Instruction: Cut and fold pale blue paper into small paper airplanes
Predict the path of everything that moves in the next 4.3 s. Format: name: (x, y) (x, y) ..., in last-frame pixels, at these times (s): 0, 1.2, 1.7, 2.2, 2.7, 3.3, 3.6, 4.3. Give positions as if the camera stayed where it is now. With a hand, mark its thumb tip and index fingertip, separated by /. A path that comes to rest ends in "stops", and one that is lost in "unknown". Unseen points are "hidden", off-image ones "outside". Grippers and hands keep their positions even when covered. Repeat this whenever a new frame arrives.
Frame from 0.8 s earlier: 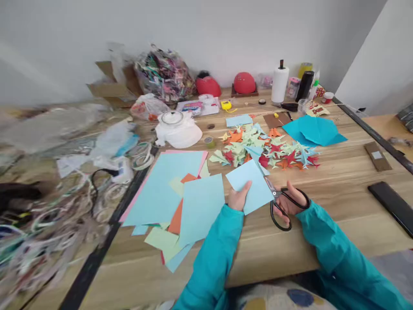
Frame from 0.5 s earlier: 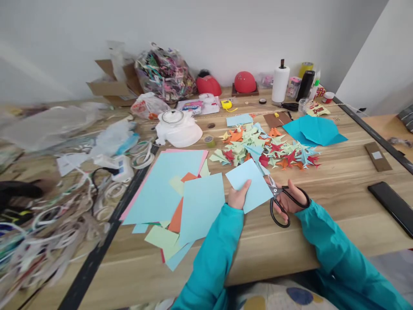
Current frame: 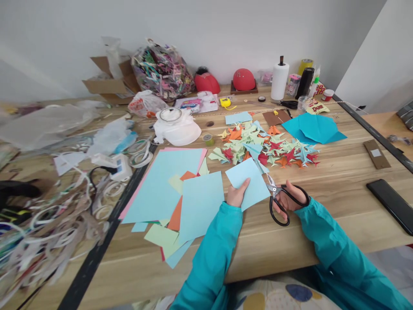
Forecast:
small pale blue folding paper: (250, 183) (255, 189) (254, 186) (253, 188) (257, 190) (260, 193) (261, 196) (263, 198)
left hand: (250, 180)/(246, 178) (250, 181)/(248, 178) (250, 181)/(246, 178) (249, 180)/(246, 178) (253, 182)/(249, 177) (256, 186)/(254, 180) (248, 181)/(252, 178) (254, 185)/(253, 180)
right hand: (282, 179)/(270, 196) (284, 179)/(265, 189) (285, 176)/(264, 187) (287, 174)/(264, 182) (286, 174)/(263, 184) (287, 174)/(266, 184) (289, 175)/(266, 186) (288, 175)/(266, 188)

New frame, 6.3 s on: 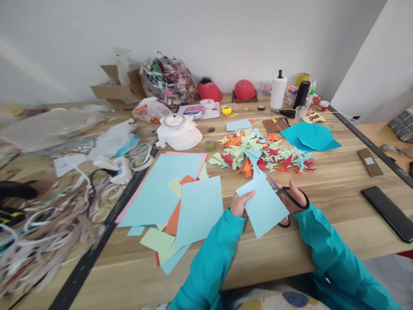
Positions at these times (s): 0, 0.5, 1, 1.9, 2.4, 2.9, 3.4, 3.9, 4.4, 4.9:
right hand: (286, 178)/(264, 184) (287, 178)/(265, 185) (289, 178)/(264, 180) (288, 179)/(266, 185) (288, 179)/(268, 190) (288, 178)/(266, 185) (290, 176)/(268, 183) (293, 175)/(269, 184) (294, 177)/(275, 196) (294, 178)/(275, 197)

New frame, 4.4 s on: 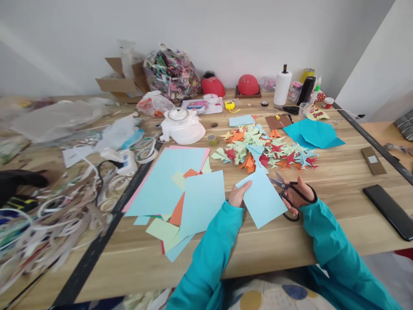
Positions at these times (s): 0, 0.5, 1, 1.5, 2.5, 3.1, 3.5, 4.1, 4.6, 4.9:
black-handled scissors: (286, 188) (286, 188) (286, 186) (285, 186) (299, 178) (315, 189) stops
small pale blue folding paper: (263, 198) (263, 199) (267, 204) (266, 206) (265, 200) (269, 200) (270, 206) (278, 188) (266, 211) (264, 197)
small pale blue paper rectangle: hidden hidden hidden hidden hidden hidden (255, 221) (214, 192) (206, 182) (203, 187)
medium pale blue paper sheet: (203, 201) (203, 201) (203, 201) (203, 201) (203, 201) (203, 201) (203, 201) (206, 205) (188, 195) (190, 196)
left hand: (252, 181)/(251, 178) (253, 182)/(252, 178) (258, 187)/(258, 187) (258, 187)/(258, 187) (258, 185)/(258, 184) (263, 199)/(261, 188) (256, 200)/(255, 194) (221, 194)/(217, 176) (215, 202)/(221, 185) (243, 194)/(253, 185)
right hand: (296, 174)/(276, 191) (296, 174)/(277, 192) (293, 174)/(272, 184) (292, 174)/(272, 183) (295, 175)/(293, 168) (314, 194)/(316, 188) (279, 202)/(281, 207) (287, 185)/(287, 186) (273, 200)/(275, 207) (271, 189)/(270, 193)

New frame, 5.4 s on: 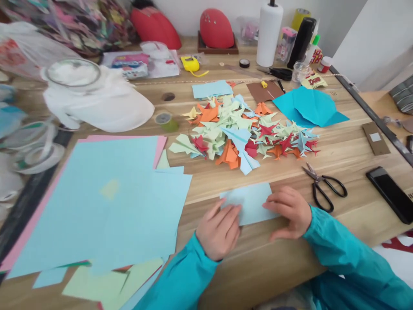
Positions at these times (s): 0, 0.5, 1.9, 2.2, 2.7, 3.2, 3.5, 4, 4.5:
left hand: (237, 223)/(240, 222) (237, 226)/(242, 223) (262, 235)/(251, 209) (263, 235)/(251, 208) (265, 236)/(250, 207) (264, 235)/(249, 206) (264, 235)/(249, 206) (262, 234)/(248, 206) (261, 233)/(248, 206)
right hand: (271, 232)/(265, 209) (270, 216)/(268, 218) (270, 194)/(272, 183) (272, 194)/(274, 185) (271, 194)/(273, 184) (270, 193)/(274, 183) (269, 193)/(279, 192) (268, 193)/(278, 188) (268, 192)/(276, 185)

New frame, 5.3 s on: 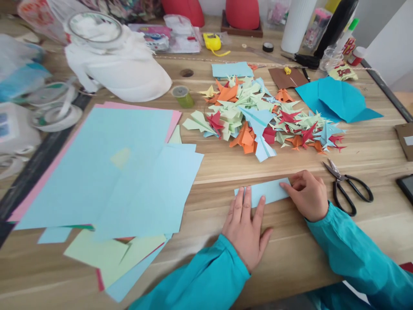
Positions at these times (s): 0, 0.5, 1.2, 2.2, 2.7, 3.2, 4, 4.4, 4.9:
small pale blue folding paper: (264, 192) (264, 192) (266, 190) (264, 189) (264, 192) (270, 190) (268, 181) (266, 187) (262, 179)
left hand: (270, 227)/(264, 197) (272, 226)/(264, 196) (275, 226)/(264, 195) (272, 227)/(259, 196) (258, 228)/(245, 200) (260, 200)/(257, 195) (254, 193)/(254, 192) (262, 200)/(267, 193) (235, 187)/(243, 180)
right hand: (282, 182)/(292, 182) (283, 186)/(285, 188) (289, 203)/(285, 204) (275, 208)/(273, 198) (275, 206)/(273, 198) (273, 202)/(272, 195) (293, 179)/(286, 178) (276, 195)/(264, 194) (290, 183)/(279, 177)

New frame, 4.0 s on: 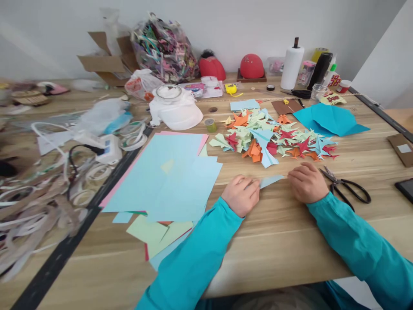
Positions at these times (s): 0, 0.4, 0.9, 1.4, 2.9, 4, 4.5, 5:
small pale blue folding paper: (270, 181) (269, 186) (266, 178) (267, 189) (274, 216) (285, 226) (281, 211) (273, 186)
left hand: (259, 190)/(260, 190) (266, 195)/(270, 191) (244, 183)/(251, 180) (260, 181)/(263, 186) (274, 194)/(268, 209) (271, 195)/(267, 204) (268, 194)/(269, 195) (268, 196)/(270, 194)
right hand: (291, 179)/(286, 180) (278, 192)/(268, 192) (289, 182)/(279, 178) (275, 192)/(271, 195) (276, 190)/(279, 194) (273, 205)/(278, 211) (279, 198)/(274, 196) (287, 193)/(277, 190)

